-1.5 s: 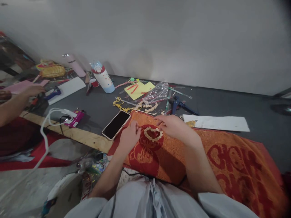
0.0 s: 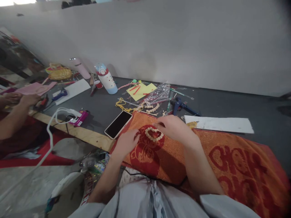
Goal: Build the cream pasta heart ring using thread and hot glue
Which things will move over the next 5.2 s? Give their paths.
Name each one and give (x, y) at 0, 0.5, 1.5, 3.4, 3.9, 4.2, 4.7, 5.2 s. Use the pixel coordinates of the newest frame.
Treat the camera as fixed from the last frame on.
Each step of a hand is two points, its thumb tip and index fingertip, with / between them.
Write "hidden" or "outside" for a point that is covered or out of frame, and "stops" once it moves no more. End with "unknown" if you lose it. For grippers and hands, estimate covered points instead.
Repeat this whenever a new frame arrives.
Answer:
flat pink and dark-red stick: (93, 89) (93, 89) (93, 89) (93, 89) (93, 90) (94, 91) (113, 98) (138, 110)
left hand: (138, 135)/(138, 137) (135, 137)/(136, 138) (129, 140)/(131, 138) (96, 95)/(93, 94) unknown
right hand: (155, 123)/(161, 131) (152, 125)/(159, 132) (147, 129)/(155, 135) (155, 123)/(157, 130) (153, 123)/(156, 130) (153, 123)/(156, 130) (147, 124)/(150, 130) (139, 121)/(137, 123)

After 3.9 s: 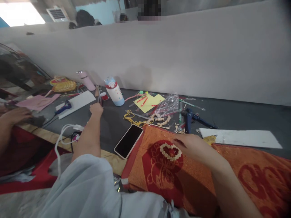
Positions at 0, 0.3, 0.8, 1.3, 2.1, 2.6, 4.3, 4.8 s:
flat pink and dark-red stick: (100, 102) (100, 103) (123, 111) (154, 124) (169, 125) (185, 119) (173, 124) (181, 119)
right hand: (173, 140)/(177, 148) (174, 140)/(177, 148) (166, 141)/(169, 148) (157, 137)/(154, 140) (163, 131)/(168, 138) (180, 126)/(182, 131) (177, 131)/(179, 139) (188, 130)/(187, 134)

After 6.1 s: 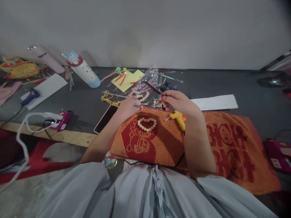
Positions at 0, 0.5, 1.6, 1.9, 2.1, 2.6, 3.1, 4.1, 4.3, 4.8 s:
flat pink and dark-red stick: (153, 87) (162, 84) (160, 90) (155, 93) (153, 100) (145, 123) (141, 135) (142, 135) (140, 135) (137, 137)
white spool of red thread: (138, 106) (149, 101) (145, 102) stops
left hand: (138, 107)/(137, 102) (150, 103)/(148, 96) (137, 107)/(133, 110) (125, 110)/(120, 114) (121, 119)/(118, 124) (126, 136)/(125, 141) (123, 138)/(126, 143) (111, 135)/(123, 147) (120, 139)/(124, 147) (123, 144)/(127, 145)
right hand: (164, 99)/(162, 102) (172, 96)/(169, 99) (170, 99)/(169, 103) (167, 102)/(166, 105) (165, 108)/(163, 110) (152, 126)/(154, 131) (147, 140)/(149, 140) (147, 141)/(150, 141) (147, 141)/(149, 141) (144, 143)/(146, 143)

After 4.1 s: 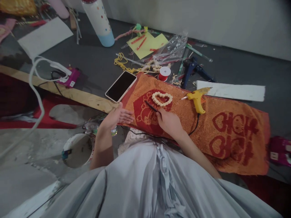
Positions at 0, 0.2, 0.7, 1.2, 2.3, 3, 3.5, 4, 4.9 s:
flat pink and dark-red stick: (152, 108) (151, 107) (148, 108) (156, 94) (202, 66) (204, 79) (181, 95) (178, 98) (193, 83)
left hand: (122, 99)/(132, 115) (132, 106)/(133, 115) (135, 111)/(136, 114) (140, 94)/(141, 99) (182, 79)/(175, 86) (180, 76)/(175, 84) (178, 78)/(175, 84) unknown
right hand: (158, 114)/(159, 115) (157, 114)/(158, 115) (155, 115)/(155, 116) (160, 103)/(159, 109) (201, 75)/(195, 83) (205, 89)/(198, 94) (185, 105)/(182, 107) (182, 107)/(180, 109) (196, 95)/(196, 89)

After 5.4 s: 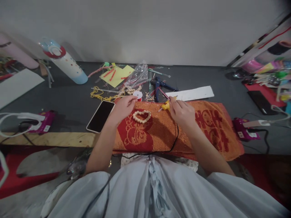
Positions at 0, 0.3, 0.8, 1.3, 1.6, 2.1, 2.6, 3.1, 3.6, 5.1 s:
flat pink and dark-red stick: (165, 94) (163, 94) (161, 98) (160, 99) (160, 99) (159, 101) (158, 99) (159, 97) (159, 98) (158, 99)
left hand: (136, 101)/(138, 98) (156, 95)/(155, 88) (154, 95)/(154, 101) (154, 97)/(154, 103) (151, 96)/(152, 102) (156, 96)/(153, 103) (157, 97)/(153, 102) (156, 94)/(155, 102) (154, 94)/(153, 102) (155, 96)/(152, 103)
right hand: (170, 103)/(169, 97) (170, 104)/(168, 98) (169, 106)/(167, 101) (168, 107)/(166, 103) (167, 107)/(166, 103) (164, 106)/(163, 101) (161, 104)/(160, 108) (162, 101)/(163, 108) (164, 102)/(165, 109) (161, 100)/(161, 108)

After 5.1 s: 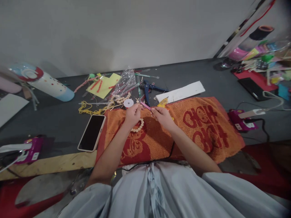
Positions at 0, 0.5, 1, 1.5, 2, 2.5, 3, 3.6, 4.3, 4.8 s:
left hand: (143, 104)/(143, 111) (139, 103)/(140, 110) (144, 106)/(143, 112) (138, 103)/(139, 108) (136, 102)/(139, 108) (139, 104)/(141, 110) (140, 104)/(142, 110) (142, 106)/(143, 111) (144, 108)/(143, 113) (144, 109)/(144, 113)
right hand: (149, 108)/(153, 115) (153, 109)/(155, 116) (155, 109)/(155, 116) (158, 109)/(159, 116) (157, 110)/(158, 117) (155, 111)/(154, 117) (157, 110)/(156, 116) (157, 111)/(156, 117) (159, 110)/(161, 117) (157, 110)/(156, 116)

